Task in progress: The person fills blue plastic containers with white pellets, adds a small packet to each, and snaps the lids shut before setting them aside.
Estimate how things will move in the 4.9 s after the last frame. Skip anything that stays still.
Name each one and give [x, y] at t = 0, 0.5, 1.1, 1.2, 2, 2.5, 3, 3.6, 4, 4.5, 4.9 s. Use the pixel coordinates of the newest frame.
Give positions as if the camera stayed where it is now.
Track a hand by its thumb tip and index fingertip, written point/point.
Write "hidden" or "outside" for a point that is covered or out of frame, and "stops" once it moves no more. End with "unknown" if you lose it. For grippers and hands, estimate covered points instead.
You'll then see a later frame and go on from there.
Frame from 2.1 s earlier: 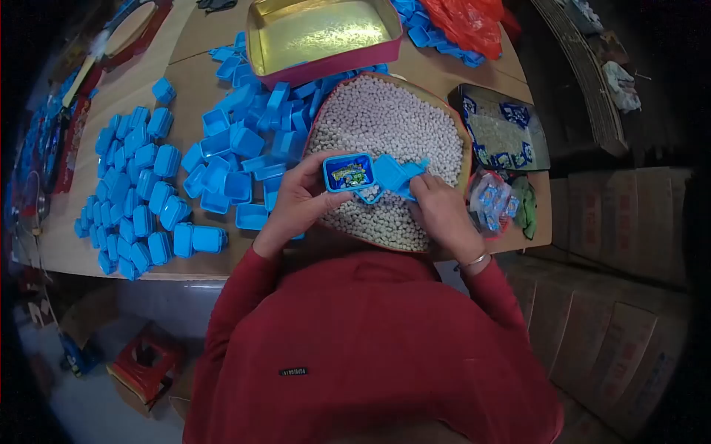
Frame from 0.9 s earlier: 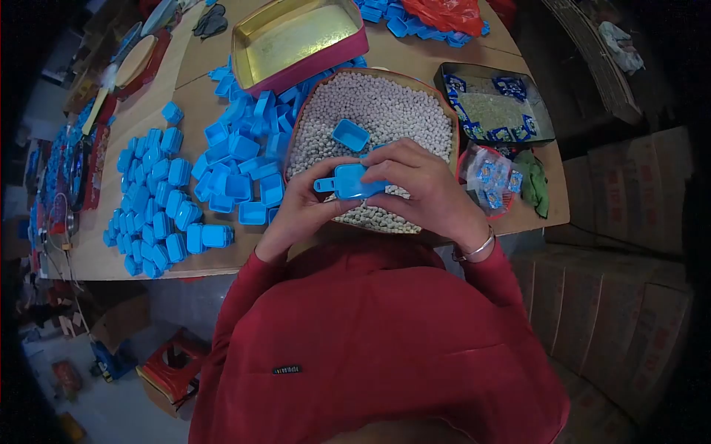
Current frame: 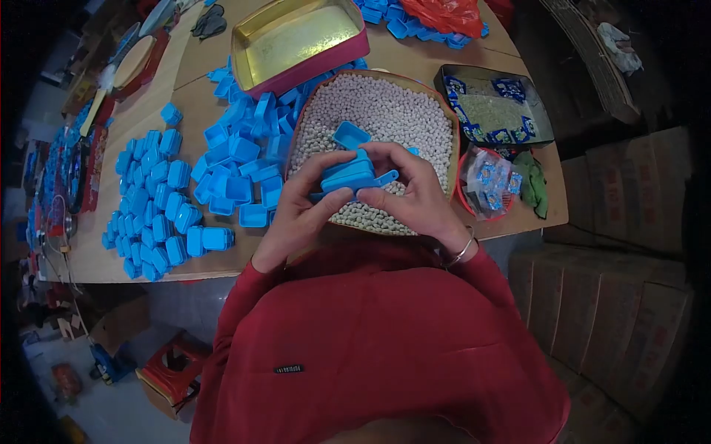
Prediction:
blue plastic container: [349, 178] [340, 175] [337, 167] [331, 173] [332, 219] [340, 184] [342, 172] [336, 200] [338, 196] [349, 218] [255, 254]
blue lid with tabs: [349, 169] [340, 168] [342, 163] [337, 169] [342, 205] [344, 180] [338, 166] [336, 199] [338, 193] [350, 215] [255, 251]
left hand: [349, 194]/[353, 160] [345, 194]/[342, 155] [356, 173]/[346, 150] [351, 179]/[339, 153] [368, 217]/[351, 208] [372, 195]/[357, 169] [351, 185]/[331, 139] [338, 220]/[348, 181] [353, 209]/[347, 166] [363, 210]/[364, 191] [255, 242]/[252, 233]
right hand: [360, 197]/[362, 152] [352, 198]/[357, 151] [351, 184]/[360, 150] [351, 195]/[358, 155] [366, 219]/[380, 211] [367, 206]/[377, 169] [358, 192]/[371, 163] [355, 215]/[359, 208] [370, 198]/[371, 187] [365, 204]/[369, 192] [357, 199]/[367, 179]

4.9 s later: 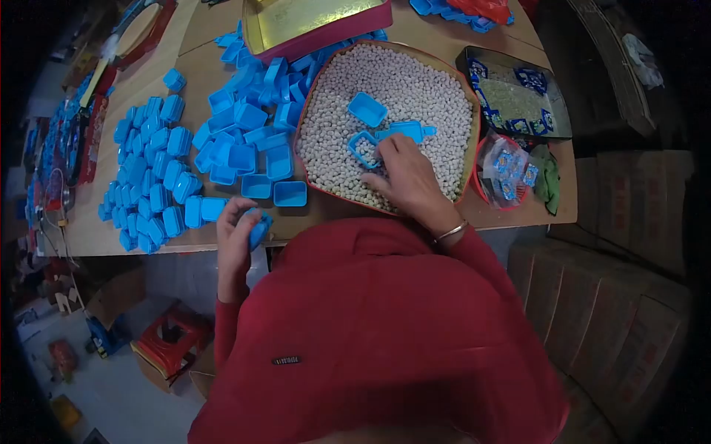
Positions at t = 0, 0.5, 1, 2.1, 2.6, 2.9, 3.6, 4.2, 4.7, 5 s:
blue plastic container: [257, 228] [238, 218] stops
blue plastic container: [366, 150] [388, 170] [368, 165] [368, 165] [368, 165] [368, 165] [369, 150] [337, 157] [363, 142] [365, 146]
blue plastic insert tray: [367, 109] [367, 109] [366, 109] [350, 120] [343, 109] [341, 108] [341, 108] [343, 104] [373, 137] [372, 143]
small blue packet: hidden hidden hidden hidden hidden [477, 71] [387, 127] [394, 121] [401, 115] [406, 112]
small blue packet: hidden hidden hidden hidden hidden hidden [400, 105] [431, 98] stops
left hand: [257, 215]/[254, 205] [248, 199]/[244, 193] [337, 155]/[330, 121] [352, 133]/[346, 102] [346, 127]/[337, 87] [359, 183]/[377, 140] [363, 165]/[366, 126] [331, 181]/[331, 137] [361, 161]/[359, 125] [361, 171]/[363, 126]
right hand: [370, 175]/[382, 155] [398, 188]/[401, 156] [370, 126]/[377, 103] [412, 119]/[404, 113] [483, 69]/[478, 62] [474, 71]/[480, 69] [401, 122]/[403, 107] [352, 121]/[346, 95] [386, 160]/[371, 118] [384, 162]/[371, 123]

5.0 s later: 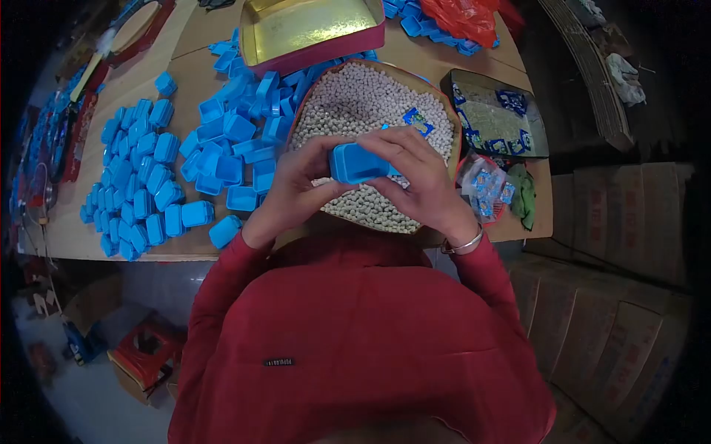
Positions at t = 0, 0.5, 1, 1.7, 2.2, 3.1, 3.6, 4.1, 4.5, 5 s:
blue plastic container: [353, 164] [346, 177] [339, 170] [338, 162] [335, 158] [331, 160] [345, 160] stops
blue plastic insert tray: [362, 162] [345, 168] [341, 165] [340, 155] [335, 156] [331, 159] [345, 159] hidden hidden hidden
blue lid with tabs: [408, 163] [408, 163] [408, 163] [408, 163] [408, 163] [390, 161] [396, 142] [345, 162] [346, 161] [348, 157]
small blue packet: [386, 129] [386, 129] [386, 129] [345, 160] [336, 156] hidden hidden hidden hidden hidden
small blue packet: [419, 122] [419, 122] [417, 118] [403, 122] [391, 126] [333, 160] [346, 161] hidden hidden hidden
left hand: [350, 188]/[353, 145] [345, 179]/[341, 145] [334, 163]/[338, 139] [324, 143]/[339, 139] [337, 151]/[339, 140] [340, 156]/[336, 142] [347, 182]/[346, 140] [351, 184]/[351, 147] [344, 176]/[348, 148] [338, 170]/[344, 142]
right hand: [372, 180]/[363, 143] [361, 195]/[360, 153] [420, 128]/[426, 123] [353, 153]/[366, 143] [407, 127]/[404, 118] [405, 156]/[412, 140] [401, 165]/[405, 145] [368, 182]/[358, 161] [364, 183]/[357, 156] [352, 174]/[359, 138]

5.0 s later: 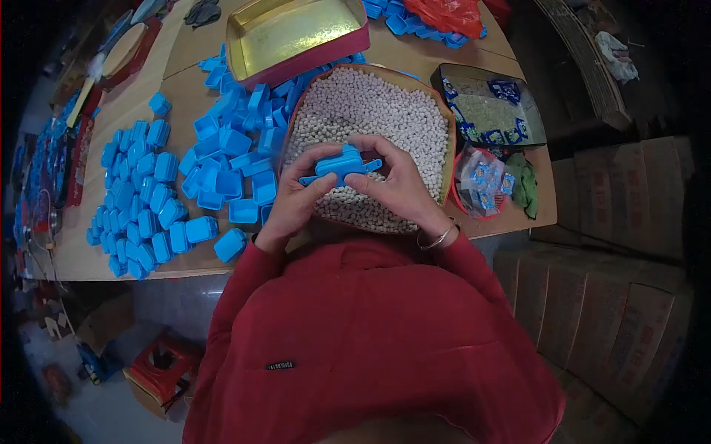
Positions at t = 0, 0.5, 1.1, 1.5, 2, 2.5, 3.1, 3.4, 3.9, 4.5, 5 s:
blue plastic container: [340, 171] [337, 158] [338, 156] [318, 163] [318, 185] [307, 188] [176, 101] [178, 124] stops
blue lid with tabs: [340, 163] [337, 153] [338, 149] [318, 160] [318, 180] [306, 184] hidden hidden hidden hidden hidden
blue plastic container: hidden hidden hidden hidden hidden hidden hidden hidden [204, 116] [355, 183] [354, 182]
left hand: [333, 177]/[337, 148] [347, 178]/[335, 137] [345, 169]/[314, 115] [313, 177]/[318, 140] [337, 180]/[329, 155] [323, 203]/[324, 157] [187, 96]/[182, 94] [200, 125]/[198, 113] [202, 117]/[205, 105] [340, 183]/[354, 165] [336, 181]/[357, 164]
right hand: [347, 179]/[351, 142] [339, 179]/[352, 136] [343, 179]/[366, 143] [329, 195]/[315, 184] [346, 177]/[349, 171] [330, 191]/[338, 165] [352, 170]/[349, 157] [353, 168]/[352, 158] [334, 200]/[324, 176] [385, 193]/[376, 179] [402, 189]/[393, 171]

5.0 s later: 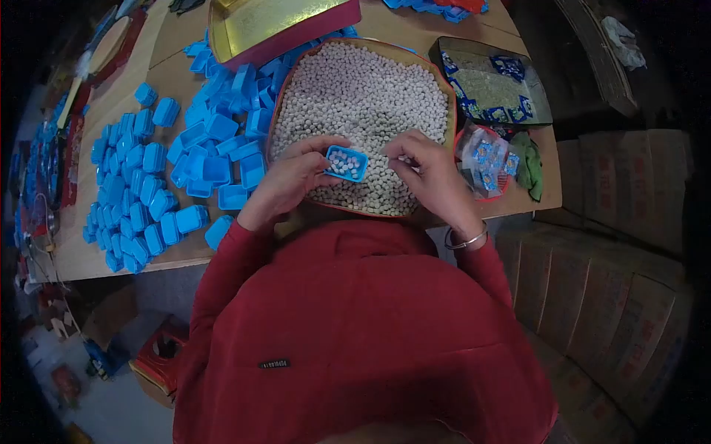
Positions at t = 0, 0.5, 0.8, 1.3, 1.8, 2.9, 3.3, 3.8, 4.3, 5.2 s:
blue plastic container: [345, 163] [347, 164] [343, 167] [343, 159] [348, 165] [344, 150] [343, 147] [344, 153] [349, 155] [345, 151]
blue plastic insert tray: hidden hidden hidden hidden hidden [368, 108] [358, 144] [347, 151] stops
left hand: [326, 162]/[348, 143] [329, 156]/[346, 144] [340, 160]/[347, 153] [335, 151]/[345, 144] [346, 162]/[350, 150] [343, 171]/[345, 135] [344, 168]/[338, 133] [342, 175]/[339, 142] [341, 162]/[344, 138] [342, 150]/[346, 136]
right hand: [397, 170]/[388, 150] [396, 171]/[394, 164] [398, 161]/[396, 157] [369, 165]/[362, 156] [317, 111]/[314, 103] [376, 128]/[373, 108] [371, 159]/[355, 127] [363, 164]/[345, 138] [362, 163]/[355, 129] [490, 76]/[492, 77]

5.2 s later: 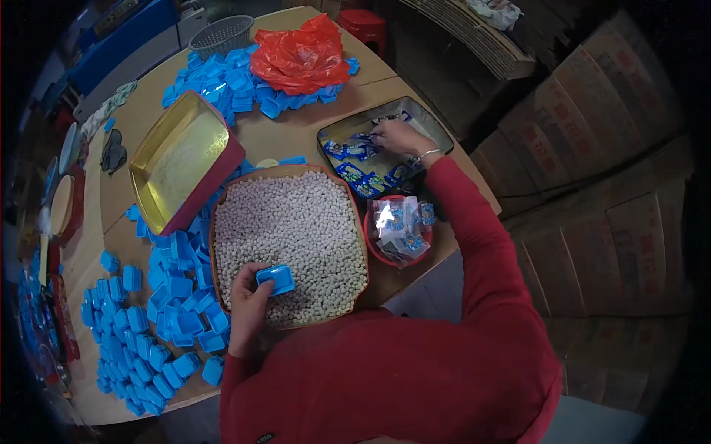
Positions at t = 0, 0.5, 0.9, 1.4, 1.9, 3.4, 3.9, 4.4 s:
blue plastic container: [274, 282] [273, 282] [274, 283] [280, 277] [263, 273] [260, 284] [254, 281] [271, 279]
blue plastic insert tray: [274, 279] [273, 280] [274, 281] [277, 274] [261, 268] [259, 283] [254, 281] hidden
small blue packet: hidden [378, 149] [385, 148] [281, 281] [263, 277] [260, 284] [256, 282] hidden
blue lid with tabs: hidden hidden hidden hidden hidden [174, 215] [279, 242] [262, 282]
left hand: [272, 282]/[270, 269] [269, 283]/[268, 268] [271, 283]/[269, 268] [272, 285]/[269, 262] [252, 277]/[252, 258] [266, 286]/[260, 271] [262, 279]/[254, 265] [280, 291]/[263, 261]
right hand: [376, 141]/[380, 139] [376, 155]/[382, 153] [387, 154]/[393, 154] [283, 272]/[269, 267] [280, 295]/[266, 287] [176, 207]/[175, 201] [296, 246]/[291, 238] [287, 286]/[272, 276]

